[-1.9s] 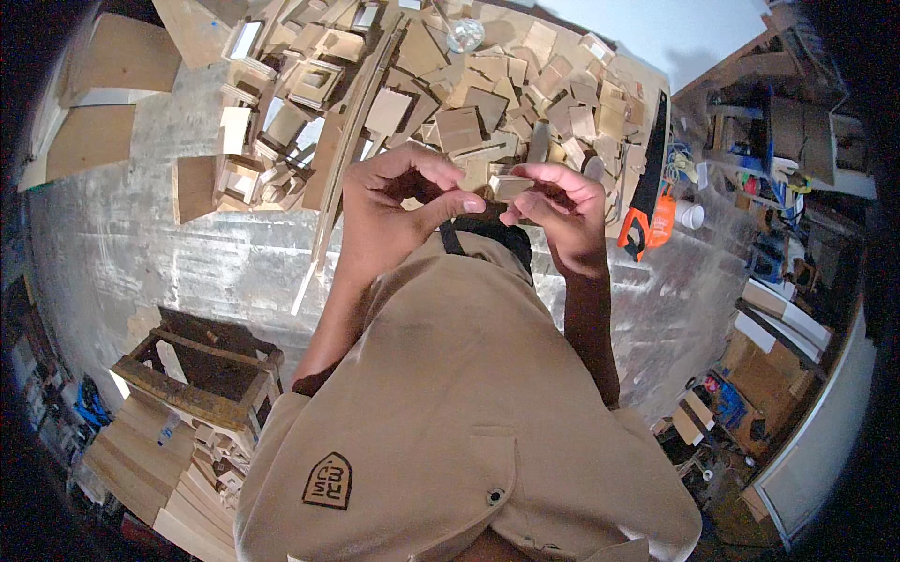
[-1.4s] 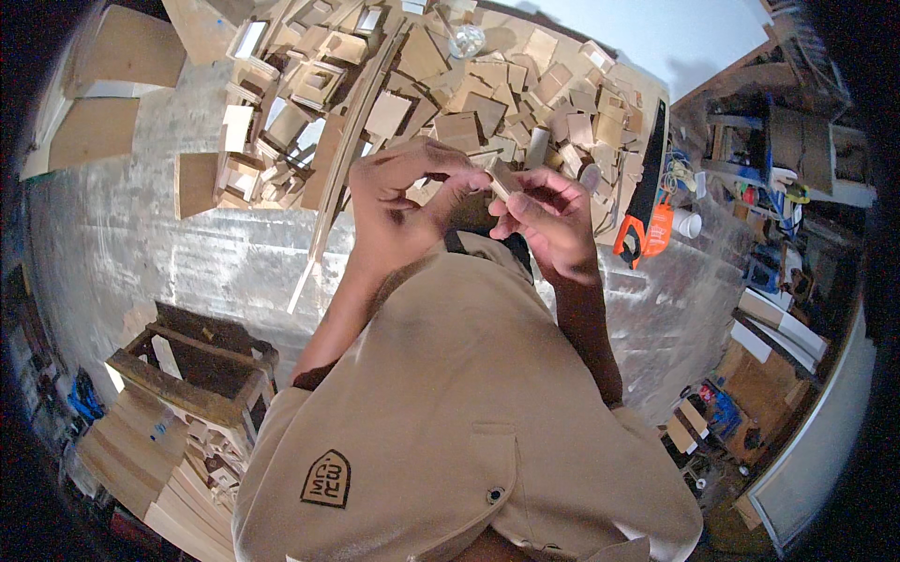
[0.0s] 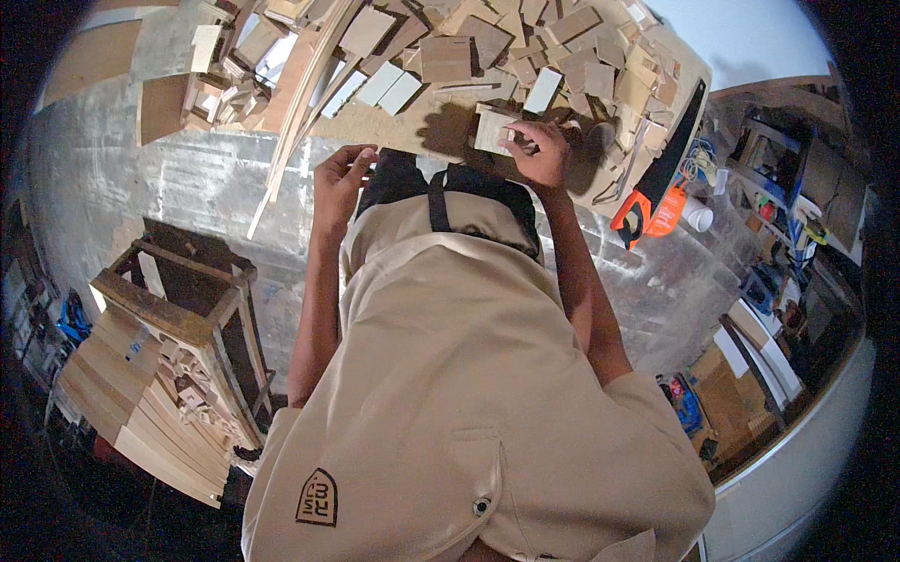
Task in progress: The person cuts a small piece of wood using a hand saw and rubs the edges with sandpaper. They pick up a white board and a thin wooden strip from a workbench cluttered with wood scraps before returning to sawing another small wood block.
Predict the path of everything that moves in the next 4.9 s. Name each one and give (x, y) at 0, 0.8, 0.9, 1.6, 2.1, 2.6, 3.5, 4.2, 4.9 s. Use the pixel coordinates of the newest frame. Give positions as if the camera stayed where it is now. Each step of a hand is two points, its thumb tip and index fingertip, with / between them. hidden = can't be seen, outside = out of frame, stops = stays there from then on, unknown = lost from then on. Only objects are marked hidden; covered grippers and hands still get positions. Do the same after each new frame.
small wood block: (510, 135) (511, 136) (511, 136) (513, 135) (515, 136) (516, 136) (517, 136) (469, 188) (353, 178)
left hand: (369, 150)/(374, 150) (361, 154)/(366, 154) (360, 154)/(366, 154) (362, 155)/(367, 155) (362, 154)/(367, 154) (360, 152)/(363, 152) (358, 153)/(362, 154) (463, 183)/(468, 176) (357, 186)/(353, 184)
right hand: (502, 142)/(510, 126) (503, 142)/(511, 128) (503, 142)/(511, 128) (507, 142)/(511, 126) (504, 144)/(512, 128) (507, 148)/(515, 127) (508, 141)/(513, 124) (489, 186)/(476, 167) (358, 118)/(372, 104)

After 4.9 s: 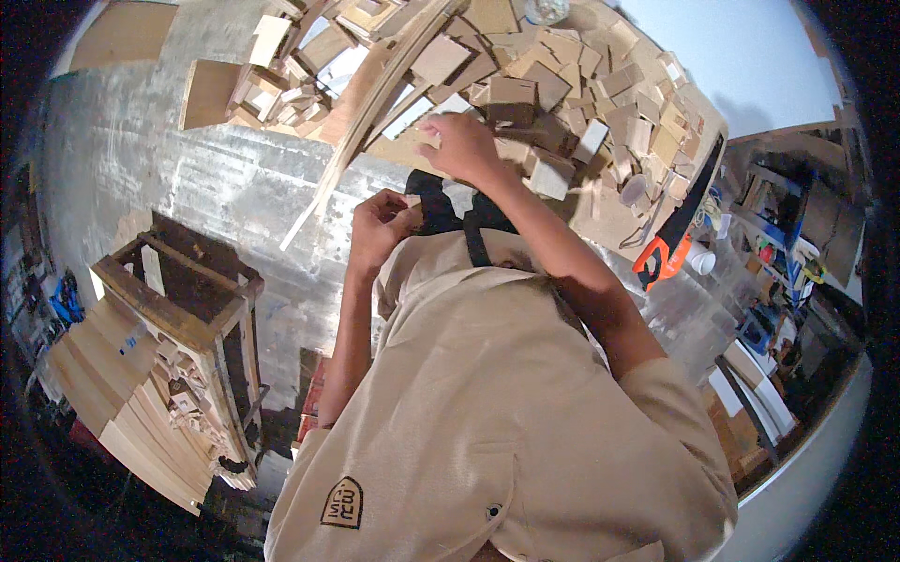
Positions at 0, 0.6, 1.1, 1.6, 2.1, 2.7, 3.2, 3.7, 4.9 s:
small wood block: (412, 204) (375, 164) (381, 160) (377, 151) (380, 138) hidden hidden hidden hidden
white rectangular board: (343, 69) (343, 69) (343, 69) (343, 69) (411, 108) (420, 107) (419, 103) hidden (404, 98)
left hand: (417, 212)/(411, 210) (376, 172)/(376, 166) (383, 170)/(380, 165) (377, 161)/(373, 153) (378, 148)/(374, 141) (398, 121)/(401, 113) (407, 112)/(406, 97) (419, 108)/(420, 98) (348, 56)/(334, 30)
right hand: (420, 145)/(434, 133) (408, 122)/(434, 110) (399, 127)/(433, 106) (420, 113)/(441, 118) (434, 112)/(441, 111) (442, 102)/(449, 96) (444, 103)/(456, 93) (420, 95)/(421, 104) (401, 126)/(446, 96)

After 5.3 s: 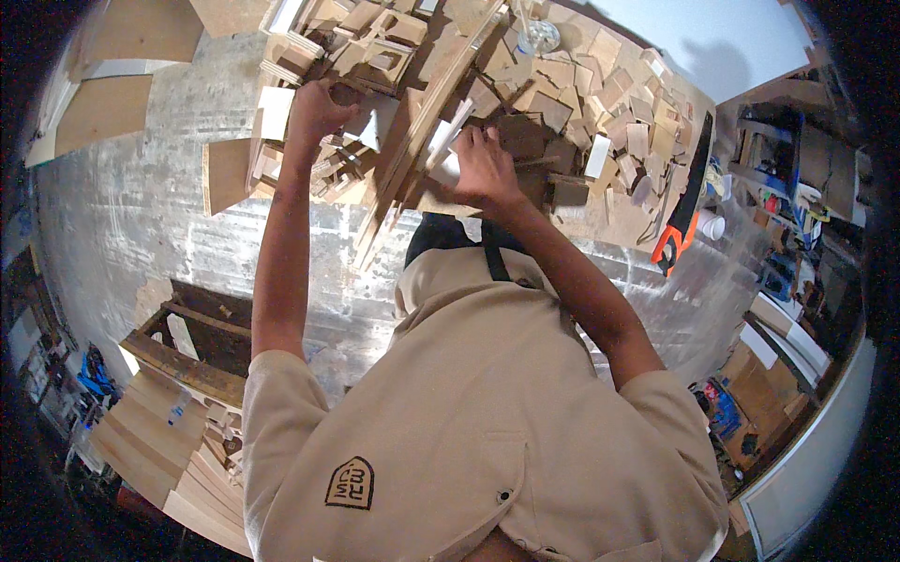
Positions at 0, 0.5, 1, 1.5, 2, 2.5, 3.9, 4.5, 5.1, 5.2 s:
small wood block: hidden hidden hidden hidden hidden hidden (464, 188) (442, 233) (431, 257) (429, 260)
white rectangular board: (439, 149) (437, 136) (447, 136) (461, 140) (499, 157) (501, 128) (471, 131) stops
left hand: (357, 108)/(342, 89) (350, 104)/(334, 89) (355, 107)/(341, 98) (354, 107)/(337, 97) (355, 101)/(332, 87) (391, 130)/(382, 121) (351, 211)/(346, 209) (388, 272)/(379, 272) (386, 224)/(386, 216) (390, 214)/(390, 203)
right hand: (426, 188)/(466, 138) (466, 175)/(483, 124) (480, 172)/(493, 123) (508, 175)/(518, 130) (563, 210)/(575, 143) (547, 196)/(579, 141) (451, 198)/(473, 180) (475, 279)/(482, 284) (421, 273)/(429, 273) (422, 264)/(430, 264)

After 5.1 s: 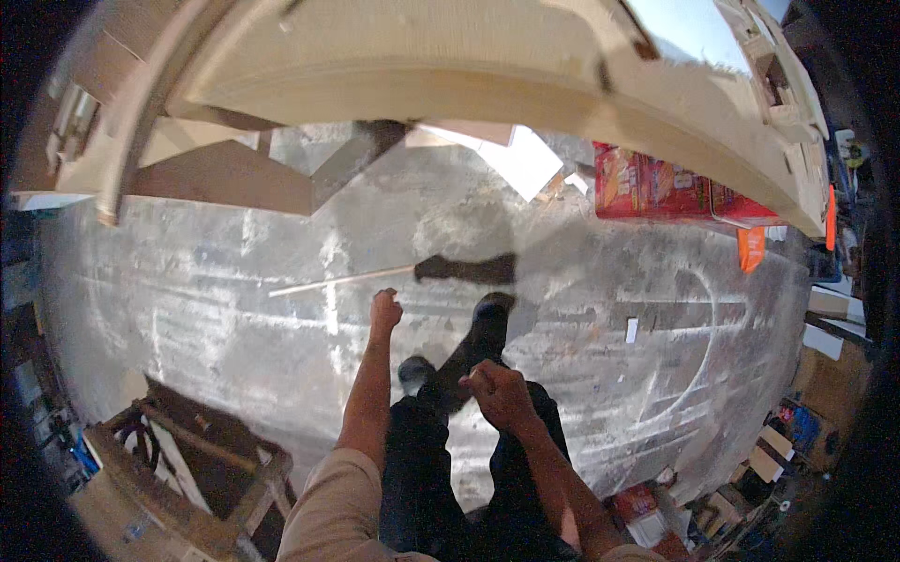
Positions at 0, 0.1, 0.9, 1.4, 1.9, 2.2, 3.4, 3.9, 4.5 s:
small wood block: (480, 348) (476, 355) (606, 392) (814, 420) hidden hidden outside hidden hidden
white rectangular board: (682, 28) (682, 28) (682, 28) (682, 28) (682, 28) (682, 28) outside outside outside
thin wooden strip: (342, 280) (342, 280) (419, 329) (644, 443) hidden hidden outside hidden hidden
bundle of long wooden strips: (148, 84) (148, 84) (148, 84) (148, 84) (148, 84) (148, 84) (148, 84) outside outside
left hand: (396, 305)/(395, 292) (401, 289)/(399, 273) (423, 335)/(432, 319) outside/(699, 560) unknown
right hand: (461, 381)/(477, 380) (462, 364)/(478, 362) (473, 391)/(486, 386) (787, 466)/(782, 451) unknown

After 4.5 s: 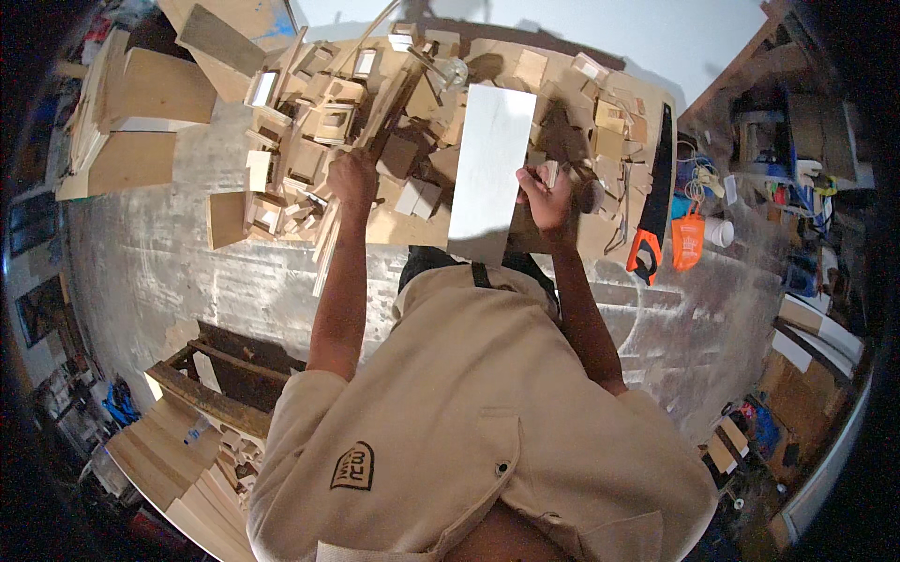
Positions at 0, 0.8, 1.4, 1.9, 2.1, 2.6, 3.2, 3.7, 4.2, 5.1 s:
small wood block: (550, 174) (606, 177) (587, 187) hidden hidden hidden hidden hidden hidden hidden
white rectangular board: (491, 171) (547, 168) (490, 190) (461, 261) (450, 274) (449, 303) (475, 310) (561, 310) (654, 288) (630, 274)
hand saw with orange handle: (655, 201) (655, 201) (655, 201) (655, 201) (655, 201) (655, 201) (655, 201) (657, 198) (713, 232) (694, 250)
left hand: (367, 152)/(360, 158) (387, 155)/(379, 152) (496, 141)/(493, 140) (485, 206)/(480, 207) (482, 218)/(474, 219) (487, 255)/(485, 254) (518, 272)/(508, 284) (596, 273)/(584, 281) (680, 251)/(663, 255) (599, 231)/(582, 230)
right hand: (520, 172)/(530, 179) (578, 171)/(590, 182) (566, 192)/(564, 197) (548, 174)/(560, 176) (549, 192)/(562, 194) (549, 213)/(560, 213) (619, 276)/(638, 257) (628, 258)/(636, 246) (685, 270)/(689, 265) (670, 267)/(674, 266)

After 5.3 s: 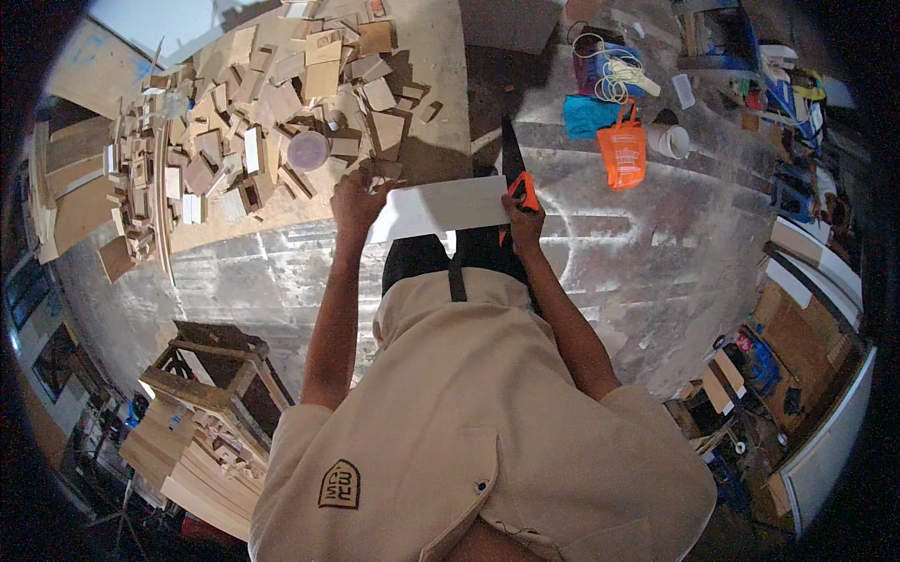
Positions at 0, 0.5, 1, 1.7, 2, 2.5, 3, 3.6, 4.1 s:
white rectangular board: (439, 208) (437, 205) (435, 190) (427, 191) (415, 196) (415, 196) (412, 190) stops
hand saw with orange handle: (515, 171) (509, 180) (505, 175) (510, 169) (498, 169) (498, 166) (517, 173) (519, 193) (489, 186)
left hand: (389, 182)/(367, 181) (391, 169)/(378, 164) (376, 164)/(375, 148) (457, 183)/(455, 162) (456, 198)/(448, 166) (447, 218)/(451, 170) (442, 208)/(450, 163) (446, 207)/(455, 163) (449, 210)/(458, 163)
right hand: (504, 196)/(511, 194) (494, 204)/(504, 197) (494, 194)/(502, 193) (486, 193)/(499, 190) (474, 192)/(487, 187) (473, 192)/(487, 192) (509, 200)/(513, 201) (509, 245)/(517, 249) (471, 247)/(484, 253)

